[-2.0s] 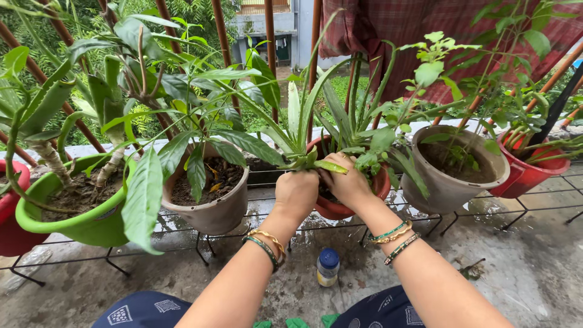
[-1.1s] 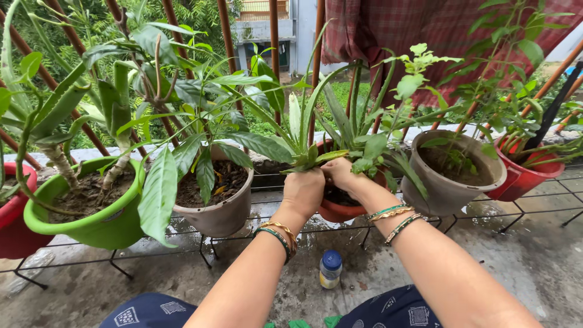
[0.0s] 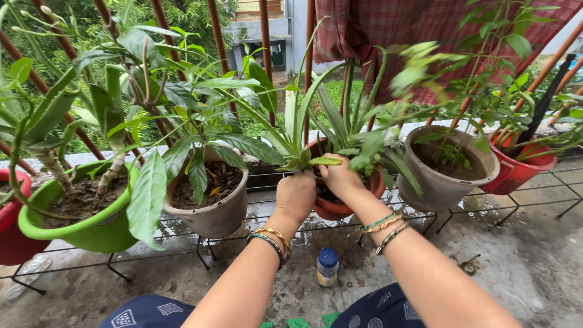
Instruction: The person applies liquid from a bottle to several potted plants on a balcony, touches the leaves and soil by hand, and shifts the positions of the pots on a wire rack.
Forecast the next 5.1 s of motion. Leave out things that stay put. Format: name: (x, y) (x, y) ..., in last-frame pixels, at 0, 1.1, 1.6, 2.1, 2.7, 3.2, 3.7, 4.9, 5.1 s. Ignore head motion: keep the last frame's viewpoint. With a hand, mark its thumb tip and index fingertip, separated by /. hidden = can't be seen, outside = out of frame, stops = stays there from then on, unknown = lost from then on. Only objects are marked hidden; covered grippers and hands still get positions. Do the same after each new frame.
small dark scrap of dead leaf: hidden (409, 220) (503, 271) hidden hidden hidden hidden hidden hidden
left hand: (308, 182)/(308, 180) (328, 242)/(323, 240) (421, 235)/(416, 233) (472, 238)/(467, 238) (442, 219)/(436, 218) (300, 225)/(296, 220) (206, 213)/(202, 208) (167, 206)/(173, 196) (173, 207)/(179, 194)
right hand: (320, 167)/(320, 164) (420, 222)/(416, 216) (510, 272)/(515, 267) (485, 288)/(486, 276) (501, 239)/(502, 232) (368, 224)/(364, 219) (308, 243)/(299, 237) (221, 191)/(229, 175) (217, 199)/(224, 179)

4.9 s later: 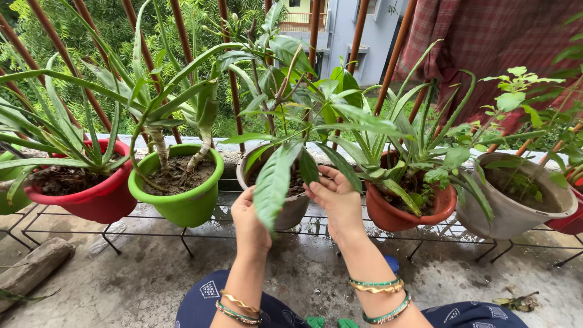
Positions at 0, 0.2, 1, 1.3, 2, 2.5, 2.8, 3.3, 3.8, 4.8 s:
small plastic bottle with blue cap: (391, 265) (391, 265) (391, 265) (380, 278) (376, 270) (386, 265) (403, 255) (360, 217) (256, 202) (278, 196)
left hand: (264, 190)/(268, 182) (270, 192)/(275, 181) (311, 195)/(312, 195) (322, 207)/(324, 205) (354, 161)/(353, 157) (351, 197)/(349, 188) (398, 270)/(379, 238) (377, 256)/(359, 237) (269, 211)/(257, 199) (291, 209)/(268, 186)
right hand: (314, 184)/(319, 170) (313, 190)/(317, 173) (381, 239)/(387, 228) (367, 280)/(398, 253) (369, 274)/(388, 256) (408, 249)/(389, 242) (408, 255)/(405, 235) (390, 260)/(395, 229) (363, 267)/(367, 252) (290, 223)/(291, 197)

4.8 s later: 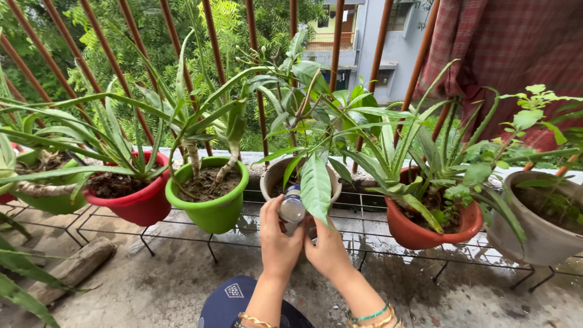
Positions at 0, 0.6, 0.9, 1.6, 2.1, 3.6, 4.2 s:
small plastic bottle with blue cap: (292, 205) (304, 217) (301, 217) (306, 224) (313, 221) (291, 217) (291, 223)
left hand: (304, 219)/(283, 196) (312, 230)/(302, 205) (310, 232)/(298, 206) (314, 231)/(298, 207) (319, 232)/(305, 205) (304, 223)/(279, 202) (303, 229)/(278, 211)
right hand: (303, 232)/(305, 207) (318, 246)/(319, 210) (318, 249)/(313, 213) (359, 304)/(356, 300) (350, 298)/(350, 294) (300, 241)/(309, 198) (299, 238)/(308, 194)

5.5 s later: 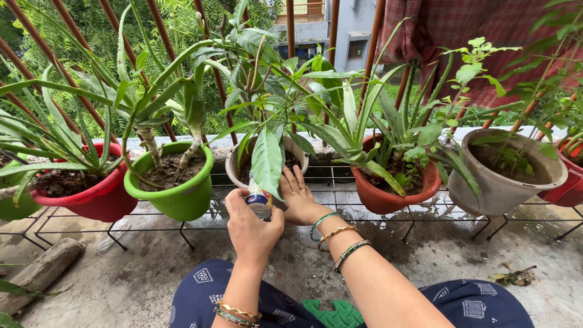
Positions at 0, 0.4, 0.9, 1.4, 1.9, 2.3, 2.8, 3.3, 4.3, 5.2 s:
small plastic bottle with blue cap: (259, 200) (258, 202) (259, 201) (260, 203) (260, 197) (252, 190) (248, 189) (252, 186) stops
left hand: (273, 206)/(246, 191) (273, 206)/(245, 191) (273, 204)/(248, 188) (274, 201)/(248, 186) (277, 197)/(249, 181) (268, 192)/(242, 177) stops
right hand: (275, 214)/(282, 172) (273, 213)/(282, 174) (274, 213)/(282, 174) (274, 210)/(286, 175) (276, 207)/(284, 167) (276, 221)/(285, 172) (273, 222)/(287, 176) (274, 223)/(279, 180) (274, 223)/(280, 186) (274, 223)/(281, 184)

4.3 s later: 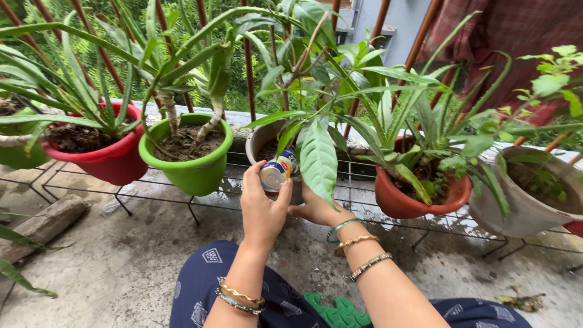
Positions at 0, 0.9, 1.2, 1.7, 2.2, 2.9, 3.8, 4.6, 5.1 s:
beige pot with broad-leaved plant: (284, 157) (284, 156) (288, 158) (289, 155) (286, 155) (273, 152) (273, 152) (276, 154) (281, 152)
right hand: (287, 212)/(297, 175) (286, 212)/(299, 173) (287, 212)/(300, 166) (287, 211)/(295, 171) (301, 221)/(316, 208) (274, 199)/(272, 202) (283, 198)/(269, 207) (294, 207)/(269, 217) (295, 206)/(294, 208)

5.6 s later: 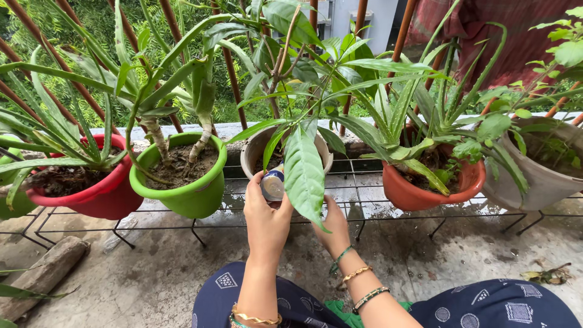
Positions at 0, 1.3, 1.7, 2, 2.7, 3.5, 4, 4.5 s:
small plastic bottle with blue cap: (274, 183) (269, 179) (297, 168) (292, 172) (289, 189) stops
beige pot with broad-leaved plant: (285, 162) (288, 164) (288, 165) (292, 167) (298, 164) stops
left hand: (291, 187)/(264, 171) (287, 184)/(260, 164) (290, 183)/(270, 164) (288, 183)/(268, 166) (305, 196)/(283, 176) (312, 209)/(280, 180) stops
right hand: (311, 212)/(324, 194) (302, 195)/(321, 174) (286, 201)/(319, 181) (287, 206)/(322, 181) (300, 198)/(307, 163) (304, 206)/(300, 169) (290, 219)/(299, 162) (289, 217)/(297, 162)

